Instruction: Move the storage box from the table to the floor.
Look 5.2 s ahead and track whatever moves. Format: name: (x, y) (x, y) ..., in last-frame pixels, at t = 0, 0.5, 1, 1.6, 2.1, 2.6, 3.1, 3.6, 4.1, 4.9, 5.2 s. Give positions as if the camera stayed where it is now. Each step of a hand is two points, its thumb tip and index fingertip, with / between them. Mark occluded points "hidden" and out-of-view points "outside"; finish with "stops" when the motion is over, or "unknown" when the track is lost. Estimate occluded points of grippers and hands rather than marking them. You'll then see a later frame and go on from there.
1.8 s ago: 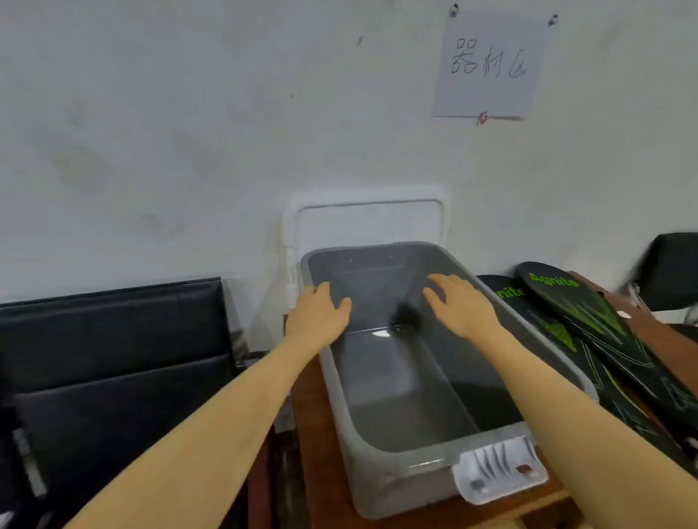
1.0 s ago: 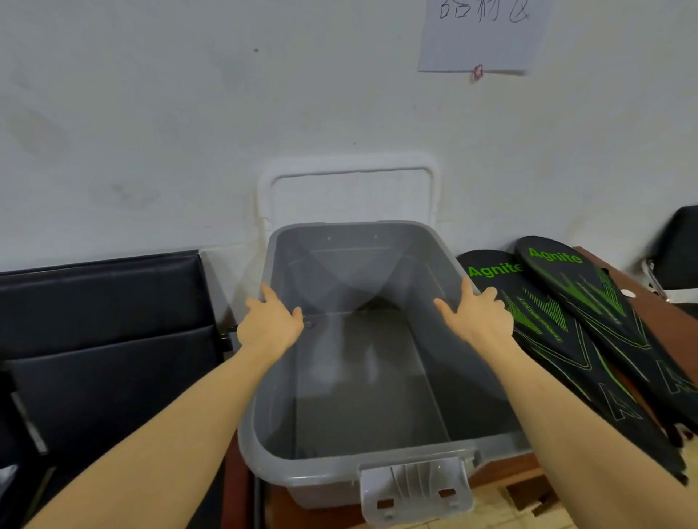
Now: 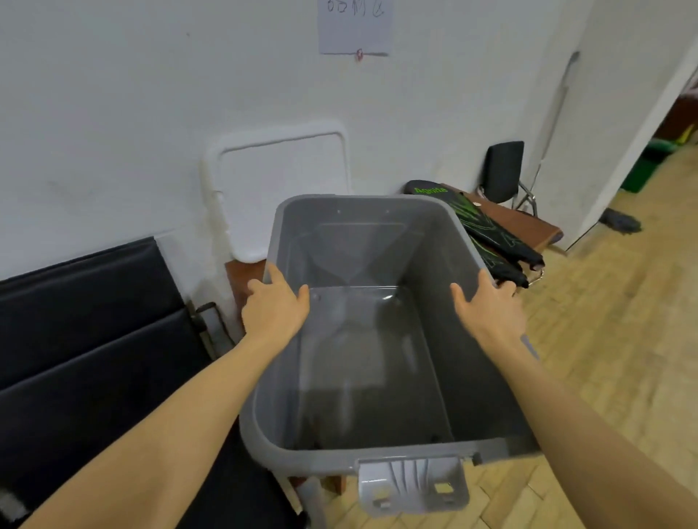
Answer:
gray plastic storage box: (380, 333) (566, 394) (531, 504) outside outside outside outside outside outside (369, 521) (369, 521)
left hand: (304, 283)/(267, 261) (509, 322)/(477, 290) (496, 437)/(476, 399) (427, 484)/(414, 456) (409, 500)/(398, 466) outside/(393, 522) outside outside outside outside outside
right hand: (456, 283)/(484, 277) (683, 393)/outside outside outside outside outside outside outside outside outside outside

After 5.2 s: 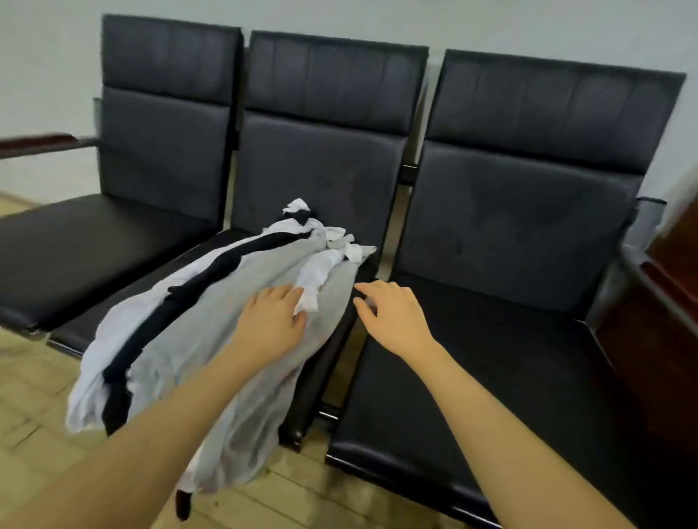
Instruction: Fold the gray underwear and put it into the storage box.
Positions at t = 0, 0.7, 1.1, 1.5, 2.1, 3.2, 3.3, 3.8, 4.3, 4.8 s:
gray sleeveless undershirt: (213, 322) (243, 290) (242, 337) (435, 337) (502, 431) (499, 412) (500, 410) (504, 411) (502, 413) (485, 415)
left hand: (307, 308)/(300, 292) (229, 300)/(229, 304) (247, 229)/(257, 232) (432, 192)/(430, 195) (463, 309)/(459, 299) (464, 406)/(461, 392) (459, 418)/(454, 406) (489, 410)/(486, 390) (428, 366)/(420, 346) (428, 360)/(426, 358)
right hand: (357, 296)/(354, 281) (257, 283)/(260, 285) (309, 229)/(304, 238) (511, 203)/(501, 208) (544, 341)/(534, 337) (484, 425)/(487, 415) (489, 427)/(492, 411) (558, 397)/(545, 386) (558, 410)/(552, 405) (510, 390)/(506, 380)

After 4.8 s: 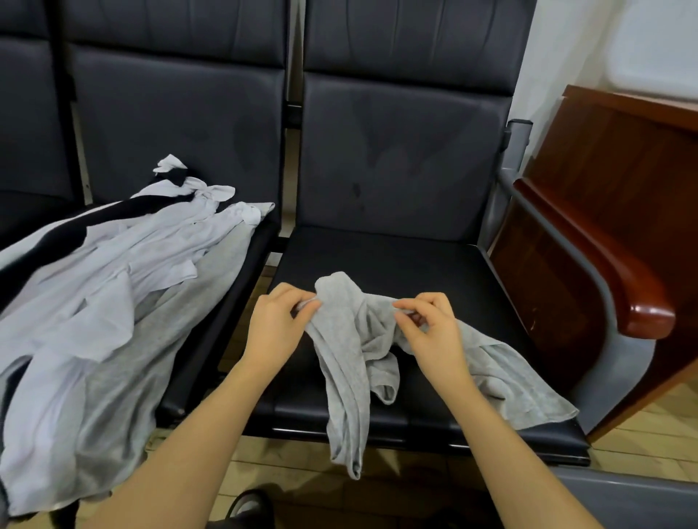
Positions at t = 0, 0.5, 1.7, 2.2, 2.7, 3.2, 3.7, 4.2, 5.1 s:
gray sleeveless undershirt: (376, 344) (368, 316) (410, 356) (395, 314) (436, 291) (414, 341) (412, 324) (413, 323) (473, 434)
left hand: (317, 303)/(317, 302) (320, 220)/(328, 221) (352, 283)/(351, 287) (288, 123)/(289, 138) outside (273, 206)/(287, 210) (257, 197)/(286, 184) (281, 184)/(271, 191) (223, 12)/(235, 8)
right hand: (397, 314)/(391, 305) (392, 234)/(385, 230) (484, 332)/(476, 318) (572, 157)/(557, 159) outside (610, 225)/(599, 213) (618, 218)/(602, 220) (624, 219)/(619, 226) outside

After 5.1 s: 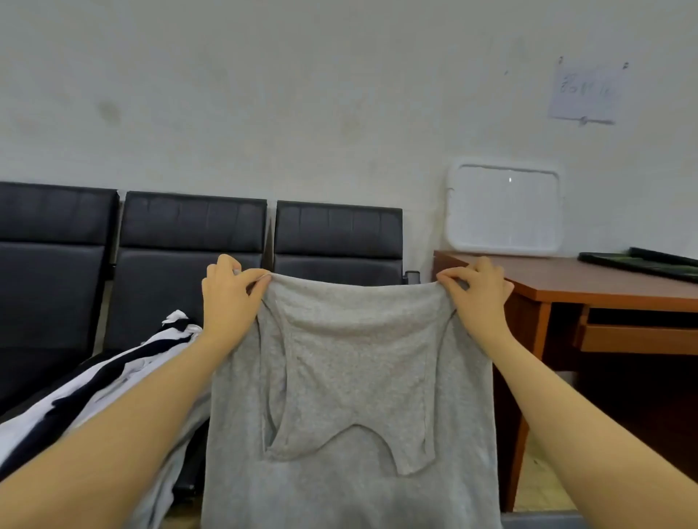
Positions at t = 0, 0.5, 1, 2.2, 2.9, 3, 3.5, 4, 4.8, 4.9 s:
gray sleeveless undershirt: (351, 404) (346, 435) (344, 434) (341, 438) (336, 409) (335, 411) (343, 432) (337, 441) (333, 434) (333, 434)
left hand: (263, 275)/(266, 273) (281, 348)/(281, 348) (294, 352)/(293, 355) (299, 371)/(299, 368) (295, 330)/(293, 332) (296, 334)/(293, 336) (282, 385)/(274, 396) (305, 426)/(297, 417) (263, 420)/(259, 400) (262, 416)/(262, 396)
right hand: (442, 271)/(440, 272) (405, 348)/(405, 348) (391, 352)/(389, 354) (385, 366)/(382, 366) (387, 335)/(385, 336) (388, 339)/(385, 340) (403, 397)/(399, 398) (380, 439)/(383, 422) (338, 429)/(339, 412) (338, 431)/(338, 413)

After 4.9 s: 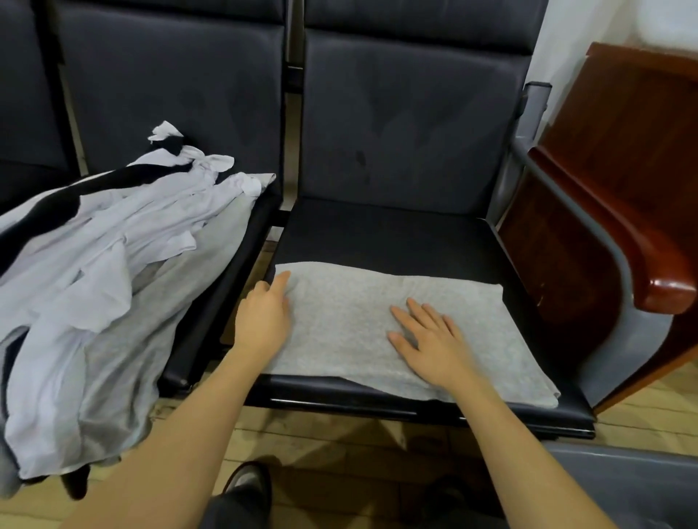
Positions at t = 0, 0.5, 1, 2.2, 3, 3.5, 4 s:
gray sleeveless undershirt: (384, 332) (382, 336) (436, 339) (431, 346) (418, 322) stops
left hand: (284, 294)/(283, 265) (330, 274)/(333, 241) (480, 301)/(482, 266) (413, 276)/(407, 262) (407, 301)/(409, 276) (405, 349)/(411, 332) (403, 353)/(404, 342)
right hand: (392, 330)/(394, 301) (389, 323)/(388, 304) (505, 319)/(487, 317) (493, 300)/(496, 303) (441, 293)/(423, 298) (475, 345)/(482, 322) (463, 352)/(462, 337)

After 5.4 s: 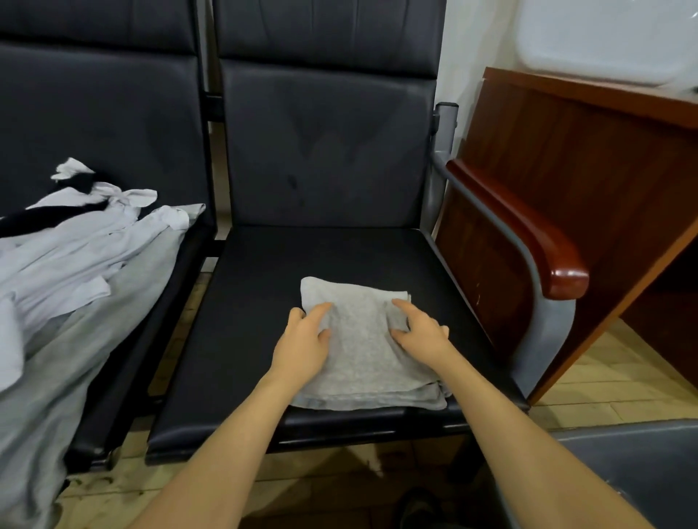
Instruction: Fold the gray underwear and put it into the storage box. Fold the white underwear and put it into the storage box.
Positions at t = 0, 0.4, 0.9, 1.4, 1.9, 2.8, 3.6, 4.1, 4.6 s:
gray sleeveless undershirt: (362, 347) (412, 362) (675, 525) outside outside hidden hidden hidden hidden
white undershirt: (49, 294) (49, 294) (49, 294) (49, 294) (49, 294) (49, 294) (75, 342) (30, 319) (77, 228)
left hand: (327, 326)/(329, 298) (371, 327)/(364, 289) (587, 451)/(606, 401) outside/(543, 493) (591, 528)/(575, 479) (118, 342)/(126, 306) outside outside outside
right hand: (394, 324)/(393, 297) (470, 329)/(460, 298) outside outside/(613, 512) outside/(613, 500) (218, 306)/(221, 287) (50, 287)/(47, 297) (59, 226)/(56, 236) (135, 97)/(128, 107)

